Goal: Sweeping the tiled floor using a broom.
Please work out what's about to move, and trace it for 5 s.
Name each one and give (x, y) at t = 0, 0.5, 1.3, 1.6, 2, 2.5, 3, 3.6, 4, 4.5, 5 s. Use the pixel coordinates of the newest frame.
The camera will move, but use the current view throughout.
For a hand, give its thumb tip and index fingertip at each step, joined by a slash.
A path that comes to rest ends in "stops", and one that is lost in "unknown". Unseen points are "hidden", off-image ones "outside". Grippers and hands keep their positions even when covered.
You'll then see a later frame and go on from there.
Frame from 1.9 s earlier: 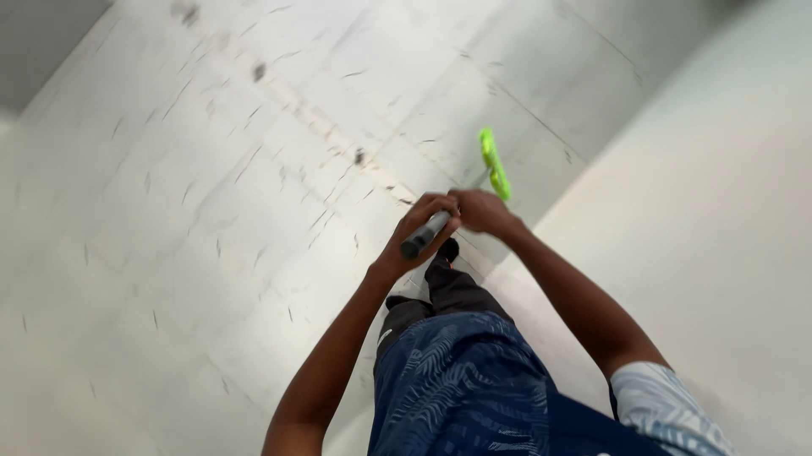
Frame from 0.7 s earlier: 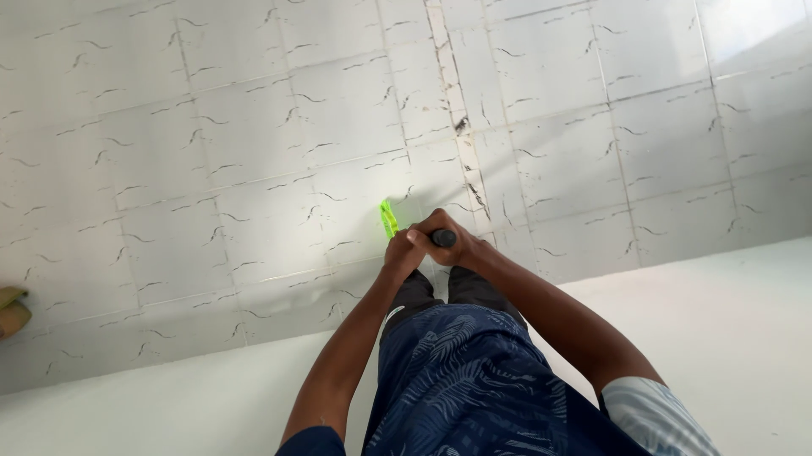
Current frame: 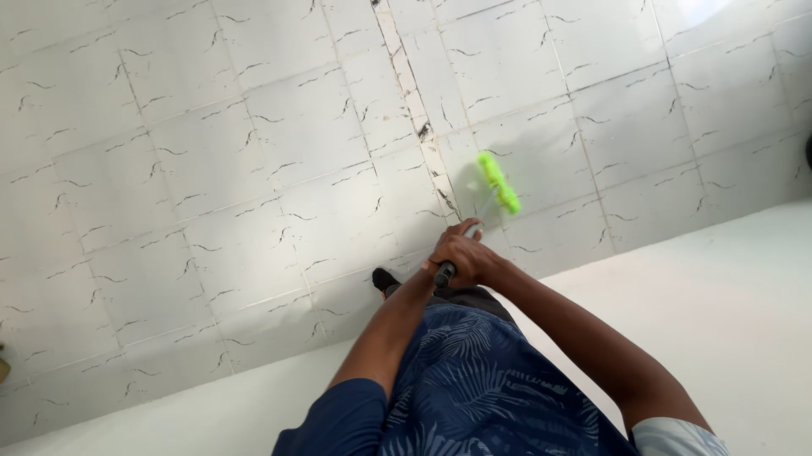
broom with green head and grey handle: (499, 185) (444, 167) (459, 151) (489, 110) (330, 122) (346, 122) (401, 60) (284, 71) (383, 1) outside outside
left hand: (481, 231)/(476, 223) (468, 210)/(462, 200) (464, 181)/(460, 179) (451, 160)/(449, 154) (390, 151)/(383, 152) (394, 152)/(389, 152) (387, 124)/(385, 119) (345, 98)/(339, 105) (397, 64)/(395, 61) (375, 6)/(380, 11) (370, 39)/(365, 42)
right hand: (427, 267)/(451, 272) (478, 245)/(475, 221) (418, 192)/(433, 205) (372, 198)/(403, 201) (359, 129)/(372, 146) (350, 129)/(370, 150) (304, 130)/(330, 145) (305, 54)/(320, 74) (332, 31)/(354, 48) outside outside

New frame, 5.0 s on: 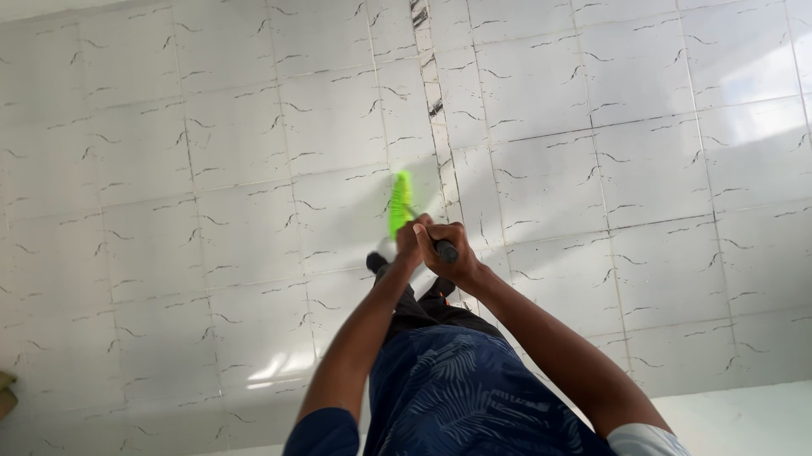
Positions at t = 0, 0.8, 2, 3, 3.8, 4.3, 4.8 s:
broom with green head and grey handle: (403, 205) (470, 175) (457, 96) (406, 58) outside outside outside
left hand: (435, 230)/(430, 228) (447, 196)/(450, 197) (420, 128)/(427, 133) (410, 116)/(410, 114) (382, 48)/(376, 55) (411, 59)/(408, 65) (442, 14)/(452, 26)
right hand: (417, 229)/(436, 249) (374, 200)/(392, 214) (328, 115)/(343, 129) (343, 82)/(356, 97) outside outside/(373, 5) outside

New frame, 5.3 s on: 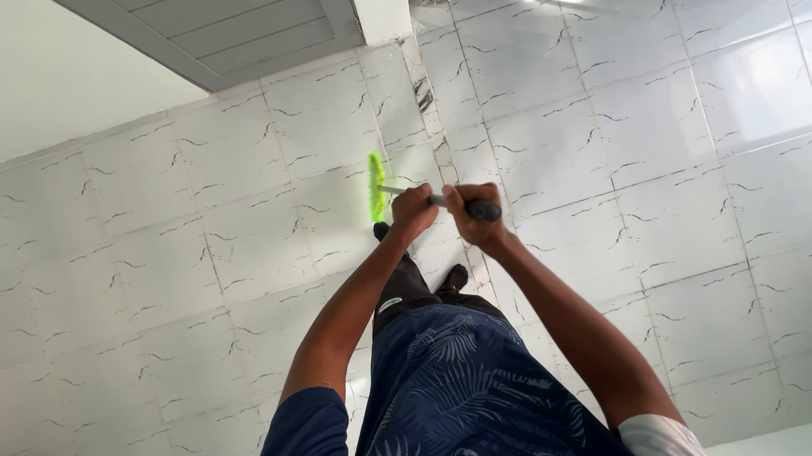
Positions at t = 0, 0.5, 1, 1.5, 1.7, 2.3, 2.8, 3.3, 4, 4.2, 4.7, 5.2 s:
broom with green head and grey handle: (378, 187) (441, 153) (433, 144) (283, 128) (314, 117) (424, 77) (292, 46) (390, 16) outside outside outside outside
left hand: (432, 202)/(429, 202) (451, 193)/(447, 193) (361, 155)/(406, 161) (357, 150)/(353, 149) (382, 148)/(375, 149) (403, 111)/(422, 114) (355, 76)/(351, 80) (416, 73)/(416, 80) (374, 38)/(376, 43) (360, 25)/(355, 31) (417, 34)/(414, 38) outside
right hand: (445, 187)/(450, 210) (401, 180)/(411, 196) (327, 154)/(334, 163) (324, 102)/(339, 126) (344, 118)/(356, 140) (330, 81)/(351, 101) outside/(320, 10) (347, 8)/(360, 26) outside outside outside outside

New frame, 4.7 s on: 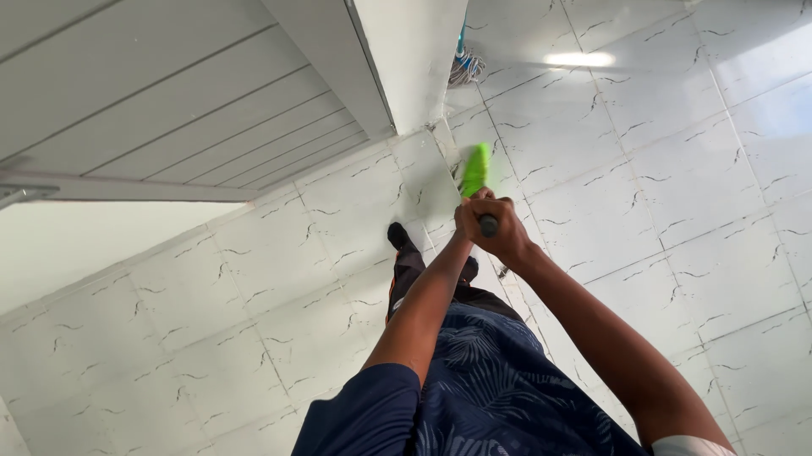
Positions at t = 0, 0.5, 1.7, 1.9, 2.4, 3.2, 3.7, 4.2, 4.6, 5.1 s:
broom with green head and grey handle: (477, 172) (450, 137) (422, 95) (406, 96) (522, 80) (494, 54) (627, 79) (745, 88) (655, 124) (566, 194)
left hand: (493, 203)/(489, 204) (453, 171)/(468, 170) (456, 143)/(450, 136) (453, 132)/(451, 129) (515, 136)/(509, 130) (521, 106)/(517, 102) (576, 123)/(574, 120) (652, 132)/(666, 124) (575, 173)/(584, 179) (521, 189)/(528, 202)
right hand: (464, 205)/(476, 226) (408, 157)/(417, 175) (418, 82)/(429, 113) (442, 78)/(445, 108) (487, 77)/(497, 99) (570, 29)/(565, 59) (547, 110)/(545, 105) (668, 48)/(661, 72) (702, 95)/(677, 114) (560, 189)/(537, 188)

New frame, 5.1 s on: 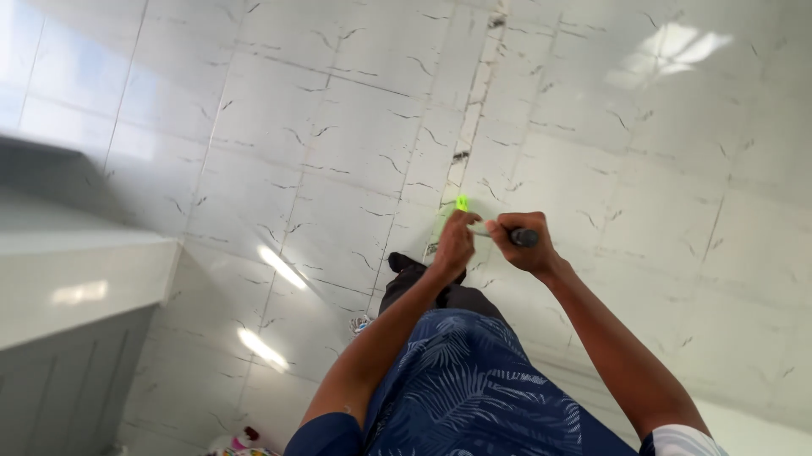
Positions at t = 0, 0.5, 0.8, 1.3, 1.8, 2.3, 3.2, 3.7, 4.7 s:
broom with green head and grey handle: (462, 206) (490, 223) (500, 216) (483, 203) (447, 188) (378, 176) (397, 183) (400, 146) (355, 94)
left hand: (474, 231)/(479, 218) (533, 247)/(544, 242) (551, 265)/(550, 263) (472, 277)/(470, 276) (391, 214)/(379, 228) (336, 240)/(326, 243) (375, 247)/(379, 244) (374, 232)/(369, 234) (416, 194)/(410, 203)
right hand: (490, 223)/(503, 237) (511, 254)/(515, 255) (496, 252)/(503, 245) (458, 245)/(470, 239) (400, 212)/(409, 220) (347, 207)/(359, 215) (374, 218)/(382, 229) (382, 205)/(388, 206) (369, 157)/(376, 162)

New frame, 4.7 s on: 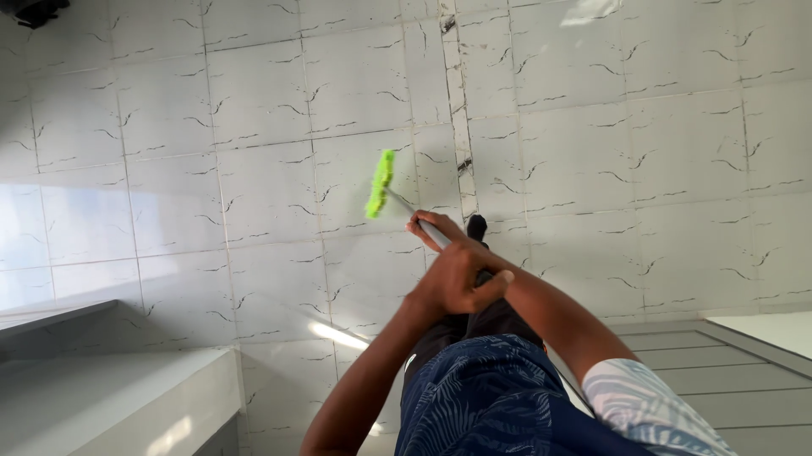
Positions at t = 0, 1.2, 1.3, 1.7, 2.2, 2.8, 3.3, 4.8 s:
broom with green head and grey handle: (382, 186) (375, 102) (400, 95) (514, 71) (403, 74) (487, 16) outside outside
left hand: (503, 284)/(496, 290) (506, 129)/(499, 141) (501, 118)/(491, 133) (480, 126)/(483, 121) (507, 105)/(498, 119) (463, 61)/(464, 74) outside outside
right hand: (407, 228)/(415, 230) (405, 151)/(404, 140) (404, 143)/(411, 149) (463, 141)/(478, 146) (425, 122)/(427, 132) (455, 97)/(470, 103) (366, 60)/(372, 71) (408, 2)/(420, 4)

